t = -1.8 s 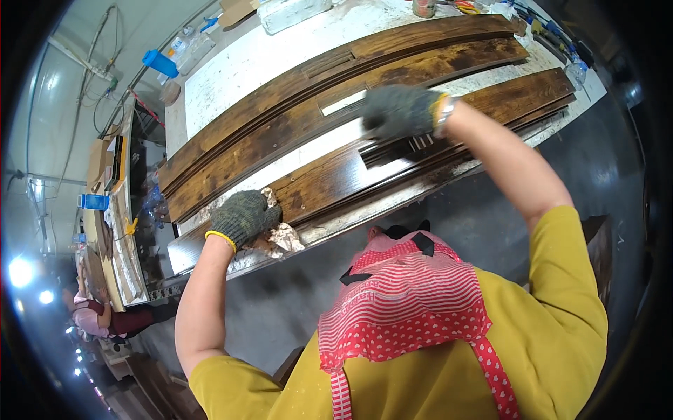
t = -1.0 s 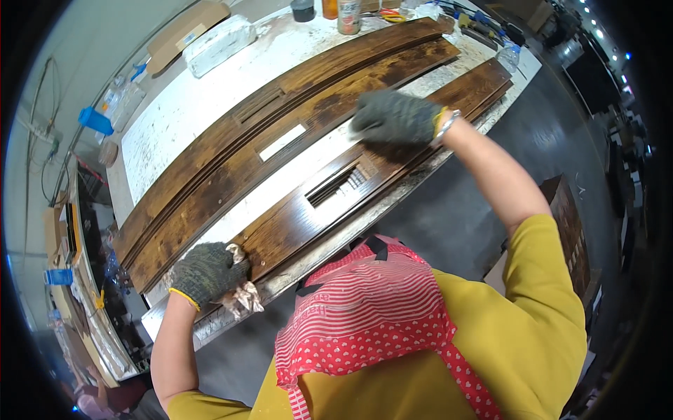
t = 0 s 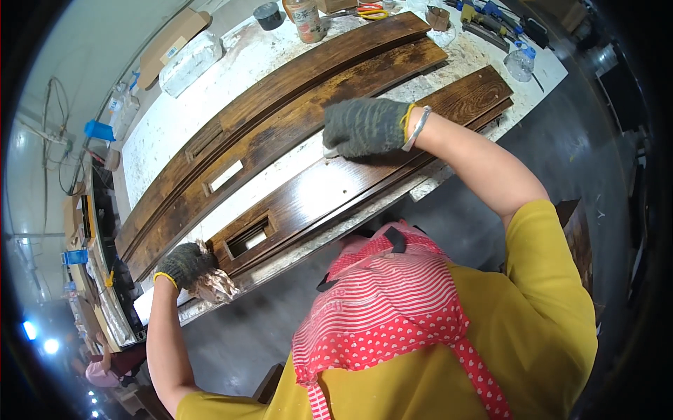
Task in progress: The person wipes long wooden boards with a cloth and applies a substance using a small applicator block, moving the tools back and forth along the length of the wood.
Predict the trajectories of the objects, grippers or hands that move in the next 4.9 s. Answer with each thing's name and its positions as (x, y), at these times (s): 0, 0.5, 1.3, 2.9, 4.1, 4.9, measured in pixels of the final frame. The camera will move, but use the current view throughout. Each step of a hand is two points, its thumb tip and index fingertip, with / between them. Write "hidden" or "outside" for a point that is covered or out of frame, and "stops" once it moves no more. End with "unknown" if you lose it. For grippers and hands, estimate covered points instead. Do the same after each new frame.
stained white cloth: (217, 281) (304, 231) (316, 226) (502, 114) (294, 237) (501, 118)
small applicator block: (330, 151) (339, 134) (456, 74) (462, 64) (457, 70) (417, 95)
left hand: (214, 260)/(205, 261) (297, 207)/(290, 199) (320, 187)/(301, 198) (497, 122)/(503, 95) (278, 237)/(273, 231) (490, 105)/(506, 103)
right hand: (342, 145)/(345, 140) (353, 139)/(351, 131) (465, 79)/(461, 75) (469, 64)/(456, 53) (466, 68)/(455, 66) (382, 123)/(369, 100)

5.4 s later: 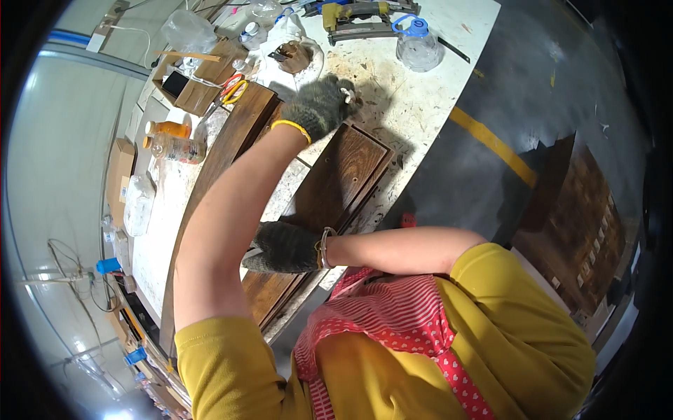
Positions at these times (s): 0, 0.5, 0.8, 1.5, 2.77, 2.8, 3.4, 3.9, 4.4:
stained white cloth: (348, 98) (265, 197) (219, 262) (242, 303) (215, 319) (211, 322) (186, 351) (210, 303) (213, 334)
small applicator block: (252, 253) (242, 236) (265, 194) (277, 183) (292, 162) (291, 162) (298, 157) (292, 165) (243, 219)
left hand: (357, 108)/(348, 97) (193, 114)/(199, 100) (244, 271)/(232, 261) (255, 310)/(239, 307) (222, 318)/(218, 316) (217, 321)/(215, 320) (188, 349)/(192, 352) (211, 306)/(208, 305) (232, 340)/(224, 340)
right hand: (248, 265)/(243, 247) (257, 243)/(249, 236) (297, 202)/(267, 191) (310, 189)/(275, 187) (319, 168)/(291, 162) (320, 168)/(292, 162) (312, 161)/(303, 145) (304, 166)/(296, 152) (256, 223)/(244, 212)

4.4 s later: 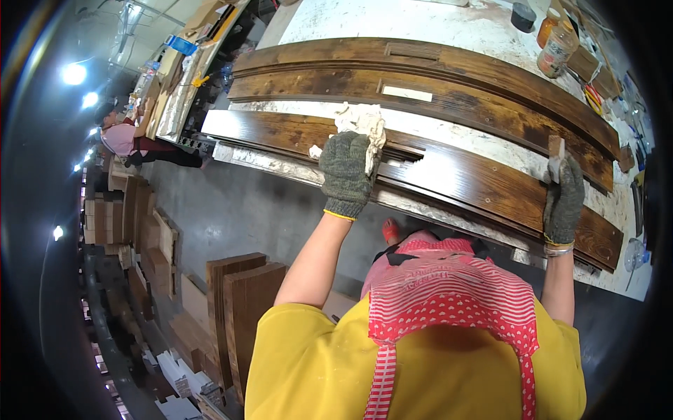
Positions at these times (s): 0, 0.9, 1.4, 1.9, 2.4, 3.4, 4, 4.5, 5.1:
stained white cloth: (363, 124) (265, 109) (314, 124) (233, 114) (196, 110) (219, 101) (218, 107) (217, 115) (280, 124)
small applicator block: (555, 153) (581, 167) (500, 125) (524, 135) (513, 131) (523, 139) (533, 143) (531, 140) (528, 138)
left hand: (369, 155)/(363, 144) (276, 128)/(270, 123) (309, 145)/(306, 134) (235, 126)/(235, 122) (206, 114)/(203, 115) (224, 100)/(220, 101) (219, 111)/(215, 111) (214, 113)/(210, 113) (271, 136)/(269, 123)
right hand: (561, 172)/(563, 155) (582, 185)/(586, 171) (507, 134)/(510, 124) (526, 150)/(532, 138) (515, 152)/(516, 133) (524, 152)/(530, 140) (535, 166)/(538, 142) (535, 164)/(535, 138) (532, 152)/(537, 138)

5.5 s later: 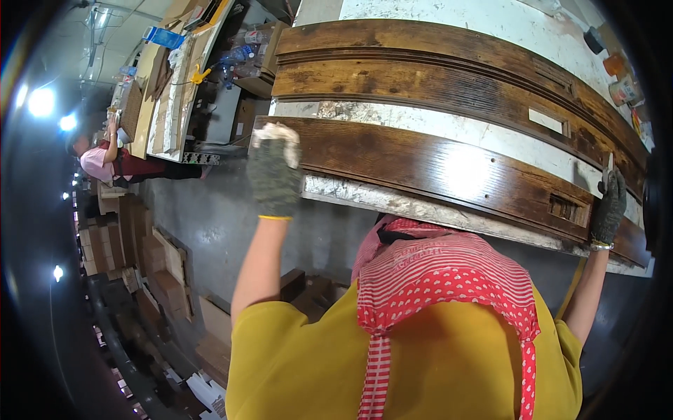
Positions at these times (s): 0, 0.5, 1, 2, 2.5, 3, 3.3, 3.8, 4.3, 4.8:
stained white cloth: (280, 136) (344, 137) (559, 225) (575, 147) (540, 192) (531, 177) (540, 180) (504, 224) (521, 217) hidden
small applicator block: (609, 168) (601, 161) (600, 159) (635, 257) (622, 244) (618, 238) (630, 264) (641, 195) (629, 191) (633, 198)
long stained wooden board with slot: (520, 191) (520, 191) (520, 191) (576, 154) (574, 188) (571, 162) (574, 153) (562, 195) (556, 202) (564, 202)
left hand: (291, 149)/(283, 131) (357, 143)/(348, 143) (554, 237)/(560, 222) (570, 154)/(572, 142) (540, 192)/(544, 179) (553, 177)/(546, 159) (556, 173)/(554, 158) (507, 219)/(514, 208) (520, 212)/(533, 198) unknown
right hand: (610, 186)/(610, 171) (602, 176)/(602, 162) (607, 171)/(602, 157) (631, 268)/(636, 256) (622, 255)/(622, 240) (603, 251)/(623, 241) (621, 275)/(633, 265) (644, 204)/(638, 198) (631, 202)/(626, 195) (636, 207)/(626, 201)

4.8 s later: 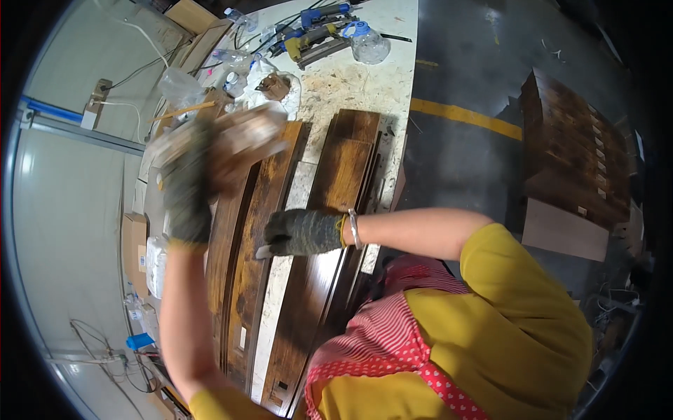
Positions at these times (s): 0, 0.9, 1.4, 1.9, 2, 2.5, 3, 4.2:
stained white cloth: (240, 142) (350, 96) (244, 358) (303, 387) (301, 383) (327, 387) (319, 387) (288, 342)
small applicator block: (264, 252) (278, 194) (289, 156) (345, 67) (348, 71) (349, 73) (359, 89) (402, 106)
long stained wooden board with slot: (298, 325) (298, 325) (298, 325) (298, 354) (302, 347) (312, 318) (313, 323) (315, 297)
left hand: (199, 151)/(206, 135) (349, 99)/(339, 91) (248, 348)/(235, 341) (317, 386)/(284, 389) (316, 384)/(285, 385) (312, 377)/(295, 375) (308, 377)/(298, 375) (293, 337)/(279, 334)
right hand: (268, 257)/(279, 244) (268, 256)/(267, 248) (323, 162)/(301, 152) (362, 70)/(348, 61) (364, 71)/(349, 63) (359, 70)/(351, 70) (370, 85)/(357, 82) (405, 118)/(397, 100)

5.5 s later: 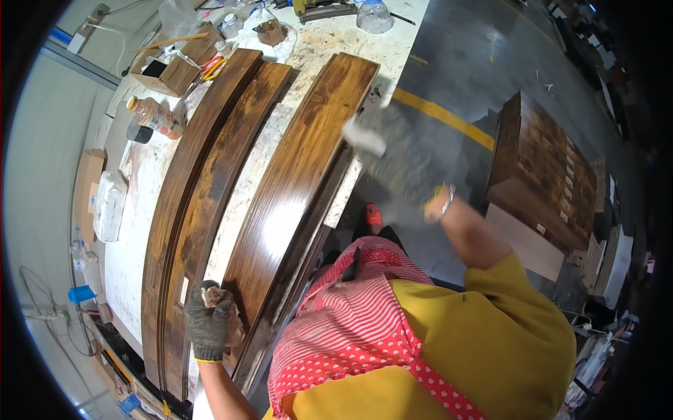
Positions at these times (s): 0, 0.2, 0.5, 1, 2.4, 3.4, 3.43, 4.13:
stained white cloth: (224, 313) (210, 338) (214, 346) (207, 353) (214, 348) stops
small applicator block: (363, 136) (357, 131) (283, 275) (289, 265) (278, 280) (251, 335) (255, 325) (298, 220)
long stained wooden board with slot: (254, 268) (247, 283) (242, 292) (239, 293) (237, 302) (234, 317) (234, 317) (240, 298)
left hand: (226, 300)/(218, 292) (210, 326)/(201, 320) (211, 334)/(202, 328) (196, 339)/(186, 336) (195, 335)/(187, 332) (200, 334)/(193, 332) (200, 334)/(193, 332) (196, 337)/(187, 333)
right hand: (355, 158)/(354, 132) (352, 149)/(351, 125) (295, 280)/(280, 260) (302, 261)/(295, 249) (283, 286)/(269, 273) (271, 335)/(253, 334) (274, 324)/(257, 323) (321, 220)/(296, 219)

